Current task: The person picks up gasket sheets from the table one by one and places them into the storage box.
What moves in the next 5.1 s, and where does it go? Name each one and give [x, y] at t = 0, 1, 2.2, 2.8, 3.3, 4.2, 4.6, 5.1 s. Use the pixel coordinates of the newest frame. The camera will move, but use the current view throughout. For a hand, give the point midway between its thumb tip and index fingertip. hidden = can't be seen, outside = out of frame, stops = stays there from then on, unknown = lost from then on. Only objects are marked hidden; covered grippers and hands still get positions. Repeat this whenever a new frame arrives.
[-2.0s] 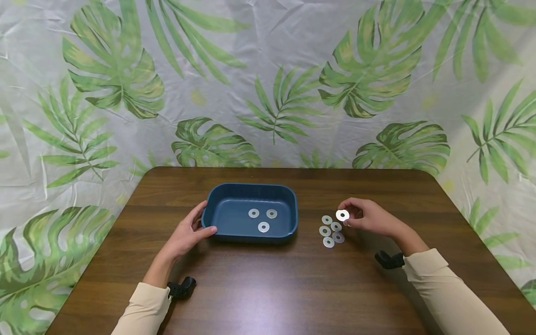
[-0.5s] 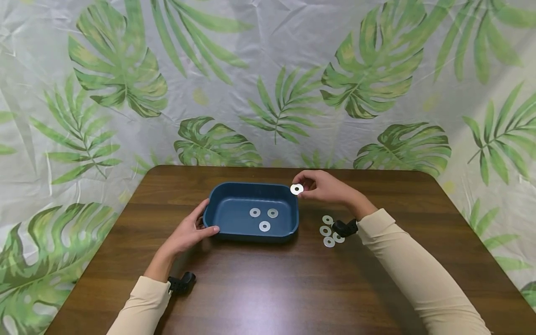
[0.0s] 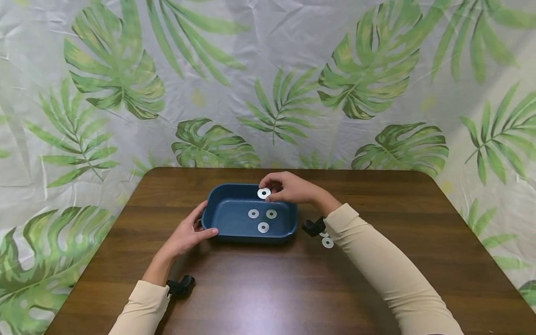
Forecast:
silver ring gasket: [264, 194] [243, 206] [247, 230] stops
right hand: [267, 195] [246, 207] [279, 202] [306, 206] [329, 220] stops

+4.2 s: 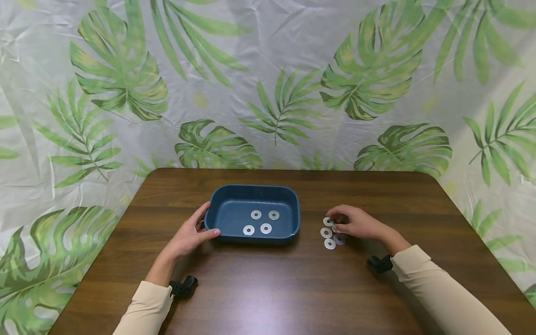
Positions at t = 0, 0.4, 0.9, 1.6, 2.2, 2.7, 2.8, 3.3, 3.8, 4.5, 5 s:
silver ring gasket: [328, 221] [328, 221] [328, 220] [329, 218] [328, 219] [330, 212] [329, 209] [321, 199] [307, 196] [285, 203] [283, 204]
right hand: [333, 221] [330, 220] [331, 220] [330, 218] [331, 218] [332, 212] [331, 209] [322, 200] [308, 197] [287, 203] [286, 205]

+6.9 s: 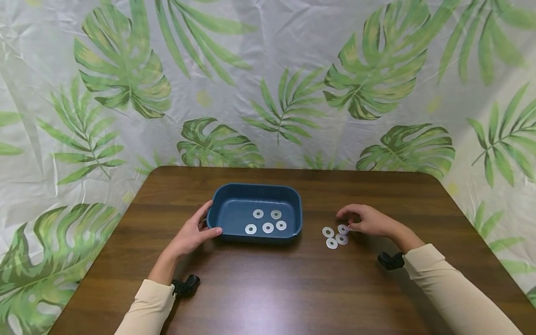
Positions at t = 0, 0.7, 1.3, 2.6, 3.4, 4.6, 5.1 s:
silver ring gasket: [343, 229] [343, 229] [342, 227] [343, 227] [342, 225] [320, 194] [306, 184]
right hand: [345, 222] [342, 227] [344, 227] [344, 227] [344, 225] [322, 195] [308, 184]

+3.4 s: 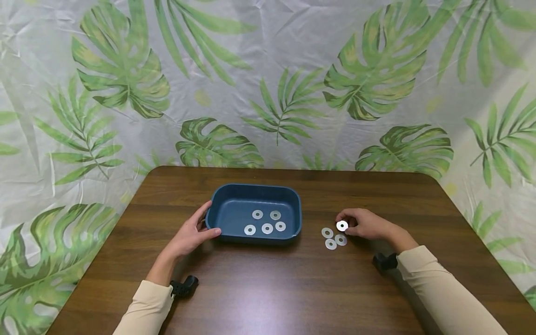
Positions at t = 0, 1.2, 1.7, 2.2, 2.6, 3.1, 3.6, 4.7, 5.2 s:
silver ring gasket: [342, 225] [320, 194] [305, 184] [280, 184] [261, 188] [246, 194] [245, 195] [246, 221] [246, 221]
right hand: [343, 226] [321, 195] [307, 185] [282, 185] [263, 189] [250, 194] [248, 196] [269, 196] [303, 205]

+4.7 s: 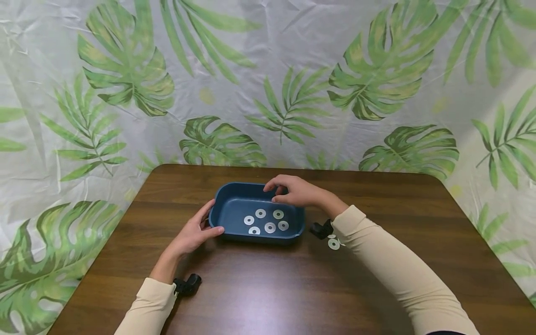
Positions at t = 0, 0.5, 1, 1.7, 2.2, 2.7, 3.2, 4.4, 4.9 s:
silver ring gasket: [344, 240] [344, 240] [344, 240] [344, 240] [344, 240] [343, 240] [344, 239] [344, 236] [347, 211]
right hand: [272, 196] [306, 204] [334, 216] [350, 227] [346, 235] [345, 239] [346, 238] [345, 236] [348, 212]

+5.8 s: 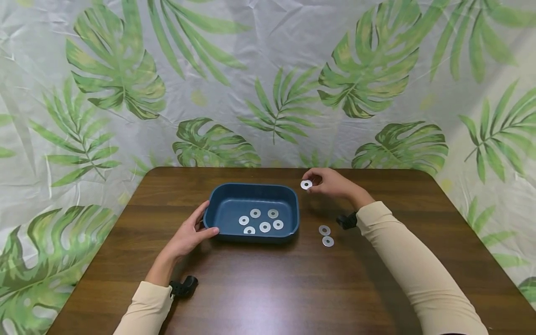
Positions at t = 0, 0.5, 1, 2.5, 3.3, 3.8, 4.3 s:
silver ring gasket: [307, 184] [285, 180] [272, 186] [265, 208] stops
right hand: [308, 185] [287, 182] [274, 186] [298, 191] [324, 214] [329, 224] [326, 228]

